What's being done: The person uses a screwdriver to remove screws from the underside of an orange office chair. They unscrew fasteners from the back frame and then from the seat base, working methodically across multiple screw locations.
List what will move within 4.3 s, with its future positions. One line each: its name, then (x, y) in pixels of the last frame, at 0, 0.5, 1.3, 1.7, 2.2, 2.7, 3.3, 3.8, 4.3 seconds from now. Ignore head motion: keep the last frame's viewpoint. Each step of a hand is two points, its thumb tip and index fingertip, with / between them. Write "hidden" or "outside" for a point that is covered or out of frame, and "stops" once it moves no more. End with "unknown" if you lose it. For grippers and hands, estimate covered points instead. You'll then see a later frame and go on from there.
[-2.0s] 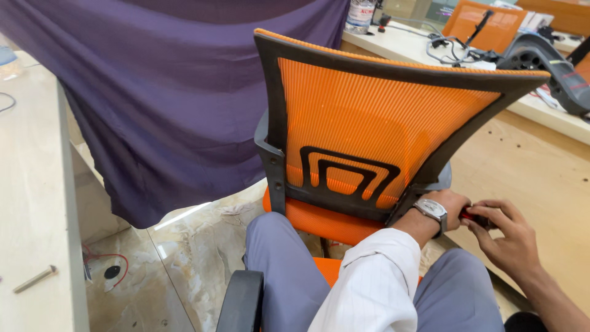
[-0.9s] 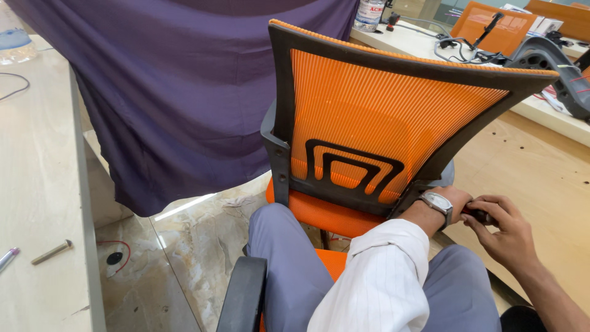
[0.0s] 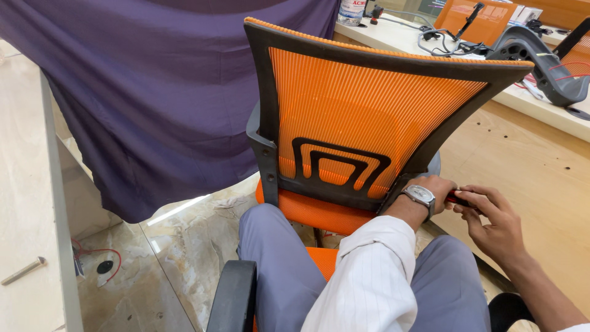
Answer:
right hand: (461, 207)/(460, 192) (462, 204)/(466, 191) (463, 201)/(470, 187) (468, 194)/(483, 190) (459, 195)/(475, 185) (463, 195)/(469, 186) (460, 203)/(468, 195) (462, 200)/(474, 186) (456, 200)/(467, 191)

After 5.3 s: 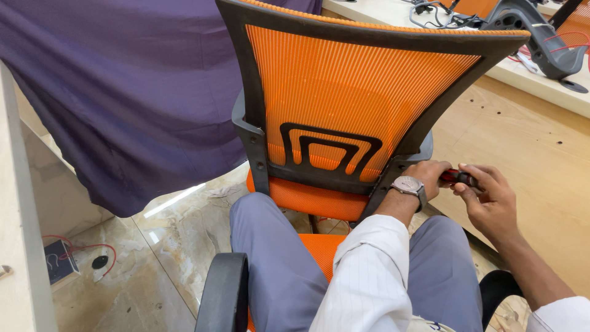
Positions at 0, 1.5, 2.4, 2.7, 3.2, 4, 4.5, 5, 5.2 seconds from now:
right hand: (458, 185)/(462, 167) (448, 182)/(460, 169) (450, 180)/(459, 162) (444, 178)/(463, 165) (448, 180)/(459, 164) (453, 182)/(457, 169) (448, 184)/(457, 167) (455, 183)/(460, 165) (445, 183)/(457, 172)

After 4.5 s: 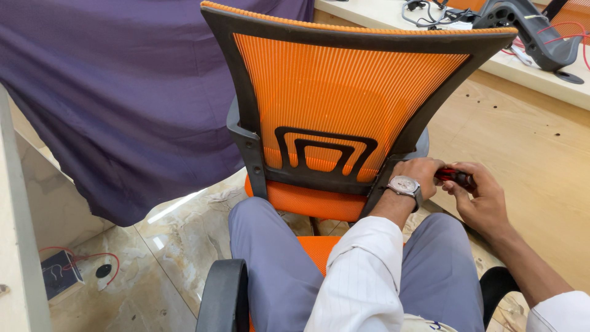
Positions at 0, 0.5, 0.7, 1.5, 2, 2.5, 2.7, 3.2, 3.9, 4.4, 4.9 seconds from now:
red and black screwdriver: (445, 173) (446, 171) (443, 172) (444, 173) (436, 182) (442, 181) (442, 173) (442, 181) (447, 176) (422, 166) (421, 171)
orange mesh office chair with black seat panel: (324, 145) (324, 145) (324, 145) (324, 145) (324, 145) (324, 145) (324, 145) (324, 145) (324, 141) (319, 143) (315, 135)
left hand: (439, 180)/(441, 169) (447, 183)/(442, 167) (438, 182)/(439, 168) (443, 183)/(436, 170) (427, 184)/(430, 178) (433, 181)/(434, 171) (431, 177)/(436, 166) (431, 185)/(435, 173) (373, 136)/(318, 140) (363, 136)/(315, 140) (356, 135)/(307, 129)
right hand: (445, 181)/(454, 164) (452, 180)/(457, 162) (443, 180)/(455, 168) (449, 184)/(455, 166) (432, 192)/(446, 179) (437, 189)/(458, 181) (451, 186)/(450, 172) (437, 185)/(449, 176) (440, 151)/(452, 130) (415, 149)/(418, 141) (418, 156)/(423, 150)

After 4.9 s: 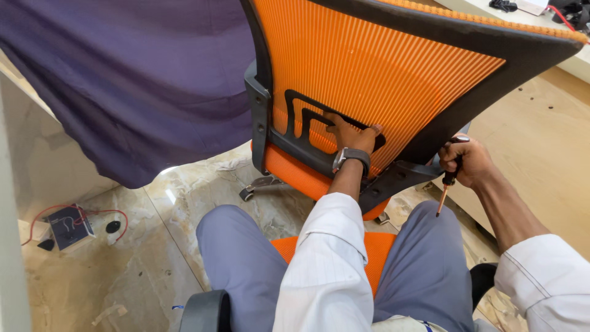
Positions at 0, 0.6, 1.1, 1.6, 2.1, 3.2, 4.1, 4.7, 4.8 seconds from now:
red and black screwdriver: (450, 175) (469, 173) (452, 148) (446, 139) (407, 162) (421, 140) (434, 171) (423, 176) (424, 176)
orange mesh office chair with black seat panel: (330, 124) (338, 112) (338, 112) (343, 97) (326, 93) (311, 102) (297, 107) (325, 87) (331, 87)
left hand: (380, 127)/(322, 114) (376, 112)/(327, 99) (377, 111)/(328, 98) (377, 102)/(333, 86) (345, 114)/(325, 112) (399, 178)/(395, 137) (365, 164)/(345, 139) (329, 134)/(325, 111) (332, 130)/(324, 108)
right hand: (450, 157)/(458, 150) (439, 156)/(432, 138) (434, 166)/(431, 141) (420, 161)/(427, 137) (373, 147)/(379, 130) (399, 128)/(402, 131) (393, 143)/(398, 146) (385, 162)/(378, 146) (383, 161)/(376, 146)

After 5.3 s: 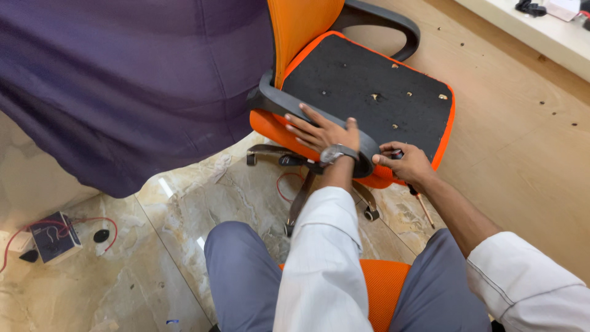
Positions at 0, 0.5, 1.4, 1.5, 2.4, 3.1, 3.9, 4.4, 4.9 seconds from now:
red and black screwdriver: (412, 187) (410, 192) (405, 175) (417, 196) hidden (376, 236) (394, 257) (376, 169) (379, 155)
orange mesh office chair with black seat panel: (337, 83) (337, 82) (331, 87) (333, 87) (335, 99) (349, 103) (366, 97) (369, 107) (366, 111)
left hand: (351, 120)/(299, 102) (360, 132)/(296, 114) (305, 148)/(270, 141) (313, 161)/(268, 155) (371, 234)/(390, 192) (353, 240)/(387, 207) (337, 165)/(332, 133) (304, 153)/(271, 127) (350, 188)/(349, 165)
right hand: (373, 158)/(379, 149) (369, 167)/(371, 153) (375, 171)/(394, 164) (390, 162)/(407, 165) (400, 189)/(385, 188) (381, 199)/(376, 202) (374, 233)/(377, 234) (381, 154)/(380, 127) (372, 152)/(384, 130)

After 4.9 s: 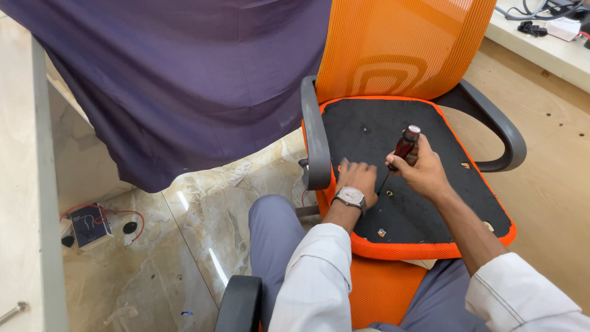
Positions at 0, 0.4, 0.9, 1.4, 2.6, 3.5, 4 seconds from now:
red and black screwdriver: (395, 160) (396, 162) (391, 168) (399, 181) (388, 176) (410, 183) (408, 179)
orange mesh office chair with black seat panel: (392, 124) (392, 124) (392, 124) (392, 124) (388, 107) (380, 110) (379, 114)
left hand: (367, 189)/(367, 169) (376, 201)/(376, 193) (381, 226)/(375, 209) (382, 238)/(380, 221) (329, 153)/(306, 117) (346, 182)/(346, 148) (387, 213)/(386, 209)
right hand: (390, 157)/(401, 138) (389, 156)/(400, 146) (383, 159)/(394, 158) (391, 172)/(399, 169) (379, 179)/(385, 170) (401, 166)/(403, 167) (406, 176)/(429, 139)

